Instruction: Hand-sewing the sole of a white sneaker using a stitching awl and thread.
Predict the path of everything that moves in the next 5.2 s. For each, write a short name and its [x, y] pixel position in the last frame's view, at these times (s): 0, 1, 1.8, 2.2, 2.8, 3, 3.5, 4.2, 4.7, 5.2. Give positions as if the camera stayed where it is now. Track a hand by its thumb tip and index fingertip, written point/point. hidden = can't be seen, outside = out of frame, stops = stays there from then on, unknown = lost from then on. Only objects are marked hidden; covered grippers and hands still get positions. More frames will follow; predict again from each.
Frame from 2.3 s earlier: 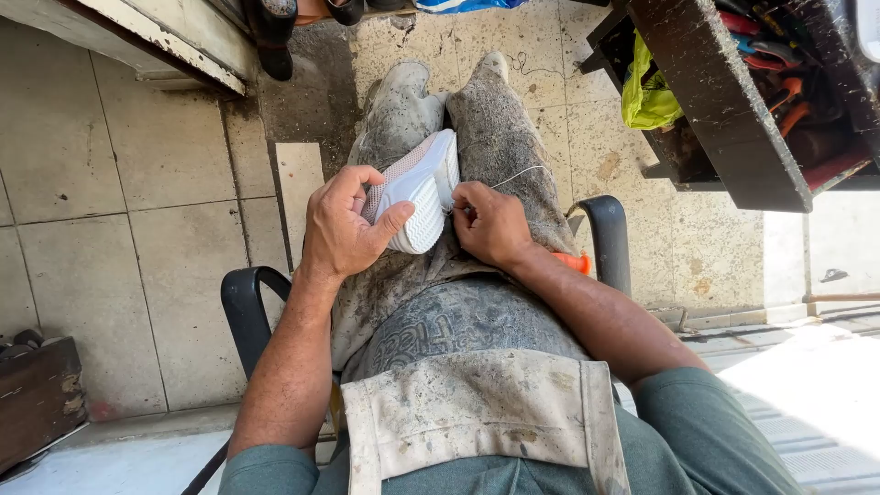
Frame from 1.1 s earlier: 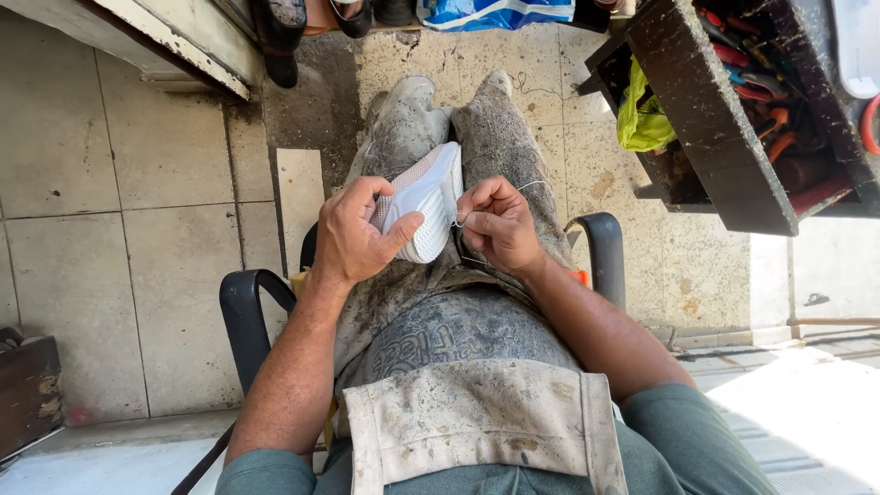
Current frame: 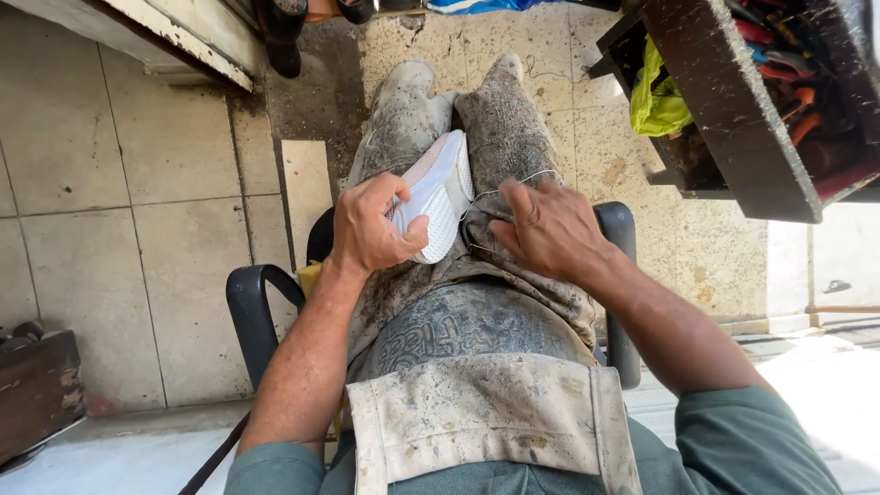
white sneaker: [436, 194] [429, 190] [411, 190] [411, 190] [411, 190] [411, 190] [438, 184] stops
orange-handled stitching awl: [580, 268] [580, 268] [580, 268] [580, 268] [580, 268] [580, 268] [543, 261] [523, 238] [510, 237] [501, 234]
white sewing thread: [481, 197] [473, 203] [489, 226] [262, 216] [237, 237] [237, 243] [528, 171] stops
left hand: [427, 221]/[405, 205] [396, 212]/[377, 202] [297, 149]/[296, 153] [86, 201]/[82, 200] [22, 245]/[17, 252] [24, 258]/[17, 263] [456, 246]/[406, 167] [404, 236]/[393, 188] stops
right hand: [503, 228]/[504, 205] [490, 211]/[488, 177] [570, 241]/[572, 254] [558, 238]/[560, 247] [531, 213]/[537, 223] [520, 230]/[531, 240] [534, 276]/[545, 254] [508, 265]/[495, 232] [495, 260]/[481, 233] [499, 255]/[482, 231]

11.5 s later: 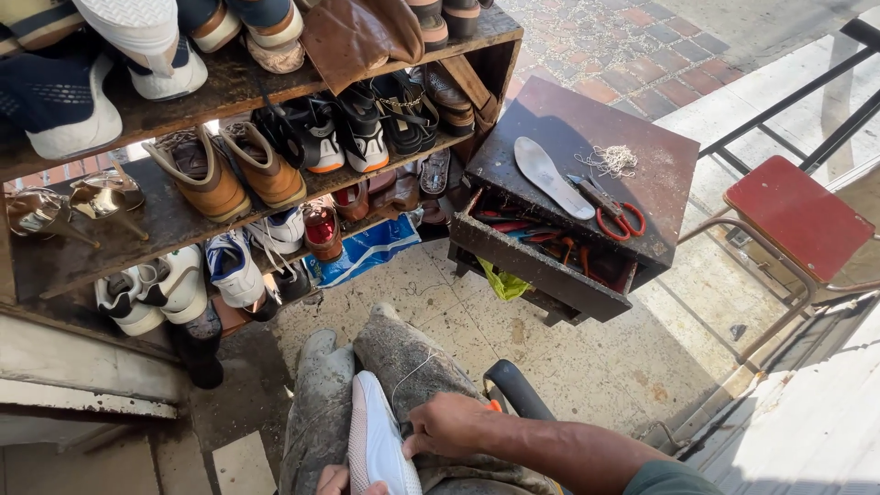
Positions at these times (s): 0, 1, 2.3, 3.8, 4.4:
white sneaker: [377, 440] [360, 447] [358, 415] [361, 428] [364, 424]
white sewing thread: [407, 377] [395, 384] [389, 434] [400, 441] [402, 445]
left hand: [383, 484]/[360, 494] outside [385, 446]/[382, 439] [380, 463]/[358, 427] [375, 462]/[353, 426]
right hand: [401, 456]/[428, 436] outside/[422, 494] [397, 430]/[391, 423] [413, 469]/[422, 438] [428, 475]/[437, 459]

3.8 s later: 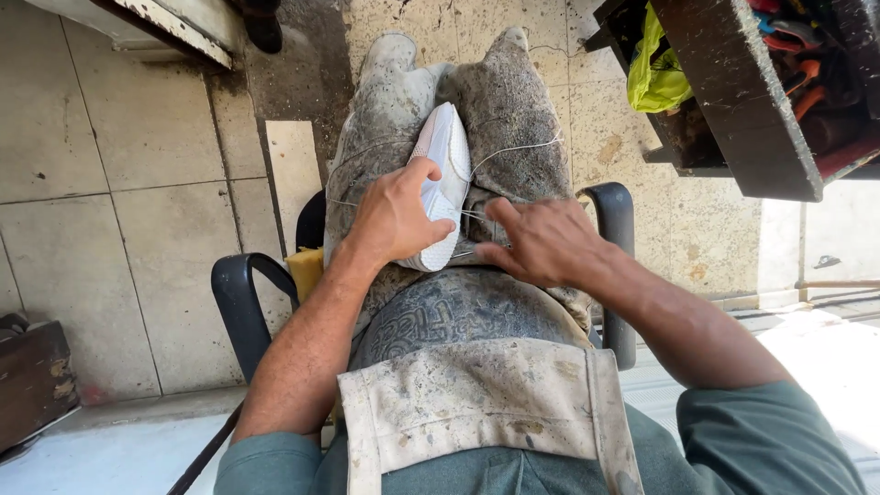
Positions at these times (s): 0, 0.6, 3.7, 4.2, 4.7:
white sneaker: [440, 182] [444, 179] [436, 155] [437, 190] [427, 149]
orange-handled stitching awl: [467, 254] [467, 254] [467, 254] [467, 254] [525, 238]
white sewing thread: [474, 214] [476, 222] [494, 165] [518, 159] [518, 159]
left hand: [449, 228]/[437, 179] [444, 224]/[432, 175] [364, 164]/[324, 137] [433, 222]/[407, 179] [407, 180]/[402, 135]
right hand: [478, 248]/[496, 221] [493, 262]/[509, 251] [556, 132]/[536, 137] unknown

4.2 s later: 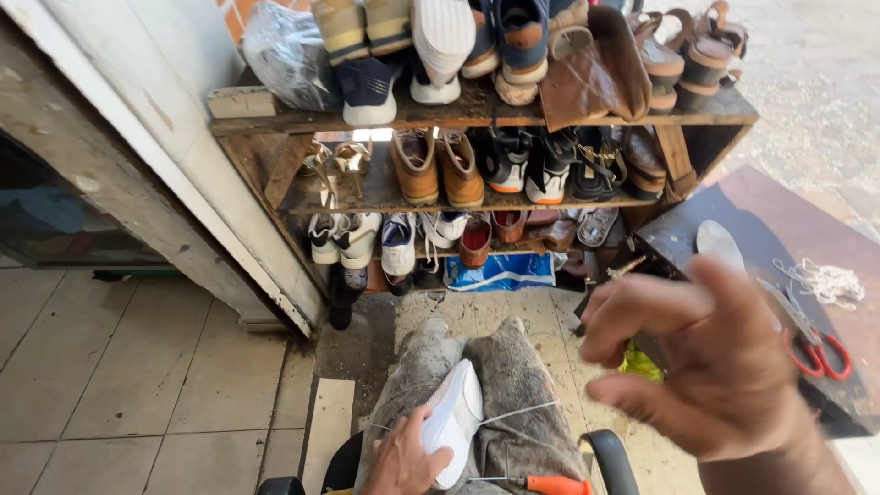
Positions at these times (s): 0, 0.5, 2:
white sneaker: [454, 419] [448, 390] [450, 390]
orange-handled stitching awl: [545, 484] [529, 476] [501, 440]
left hand: [449, 445]/[432, 414] [432, 413]/[431, 383] [427, 428]/[428, 392]
right hand: [603, 401]/[695, 265] [541, 493]/[536, 473] [499, 443]/[491, 426]

